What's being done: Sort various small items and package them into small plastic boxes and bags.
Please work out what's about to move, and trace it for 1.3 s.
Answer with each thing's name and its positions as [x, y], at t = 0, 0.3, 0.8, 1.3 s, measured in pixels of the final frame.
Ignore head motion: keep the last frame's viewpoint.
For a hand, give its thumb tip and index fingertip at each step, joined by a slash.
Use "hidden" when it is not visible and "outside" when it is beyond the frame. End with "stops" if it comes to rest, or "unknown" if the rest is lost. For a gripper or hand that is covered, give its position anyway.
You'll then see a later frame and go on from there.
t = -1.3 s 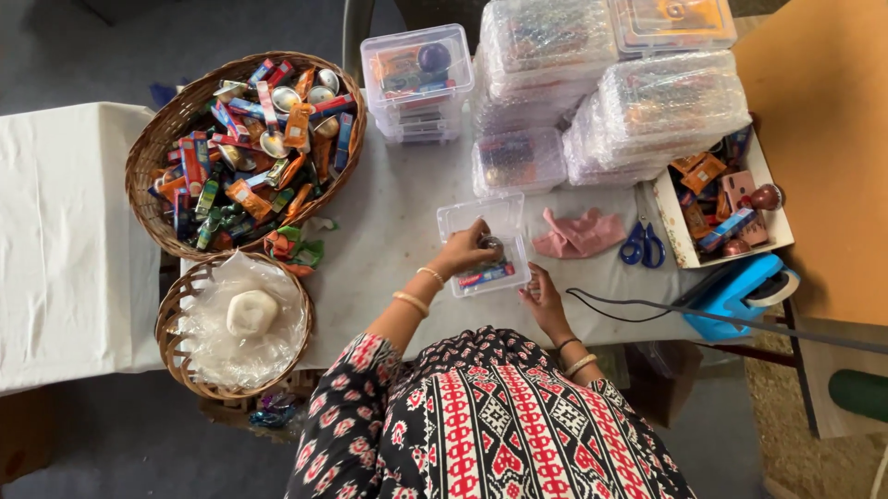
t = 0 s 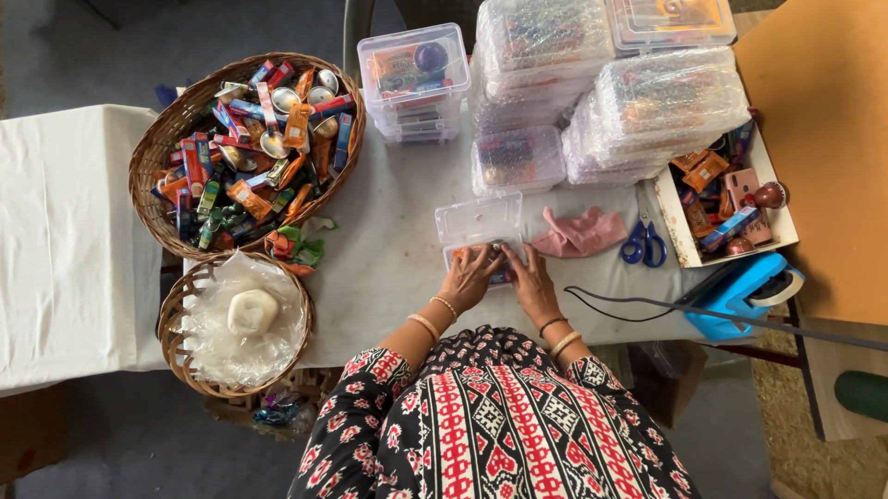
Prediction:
left hand: [483, 277]/[502, 252] [489, 279]/[511, 249] [466, 259]/[475, 230] [465, 272]/[473, 251]
right hand: [509, 273]/[506, 242] [509, 271]/[513, 247] [518, 274]/[520, 247] [519, 272]/[524, 251]

